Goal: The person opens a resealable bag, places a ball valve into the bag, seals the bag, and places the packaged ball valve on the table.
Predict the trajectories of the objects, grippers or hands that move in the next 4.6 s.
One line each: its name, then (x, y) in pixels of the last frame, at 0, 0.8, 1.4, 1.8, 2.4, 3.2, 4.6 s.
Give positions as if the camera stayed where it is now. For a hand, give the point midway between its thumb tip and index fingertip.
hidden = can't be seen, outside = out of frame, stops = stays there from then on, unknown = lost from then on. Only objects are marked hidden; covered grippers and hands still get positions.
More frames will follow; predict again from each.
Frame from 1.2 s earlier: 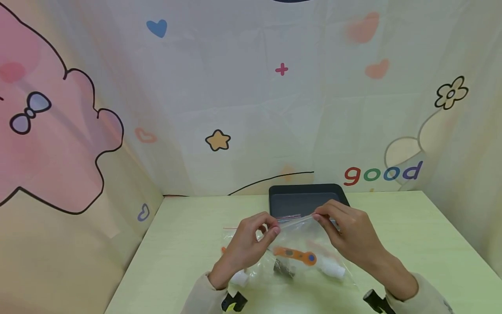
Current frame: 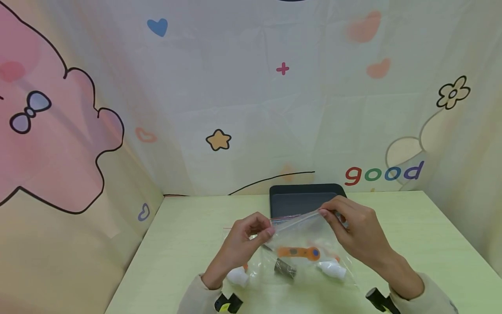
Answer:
left hand: (273, 227) (284, 231) (286, 230) (281, 229) (279, 228) (277, 231) (285, 229)

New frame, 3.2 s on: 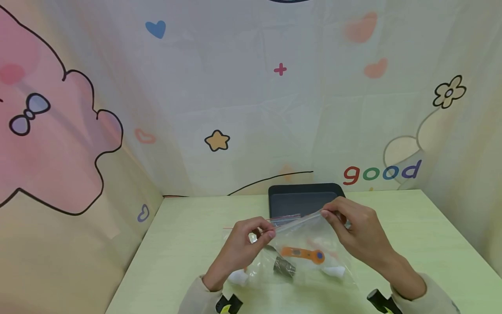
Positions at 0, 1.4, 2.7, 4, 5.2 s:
clear resealable bag with orange-handled white ball valve: (311, 252) (313, 252) (322, 260) (352, 257) (386, 267)
left hand: (276, 231) (284, 228) (304, 231) (329, 233) (354, 234)
right hand: (319, 213) (321, 213) (330, 220) (391, 221) (402, 219)

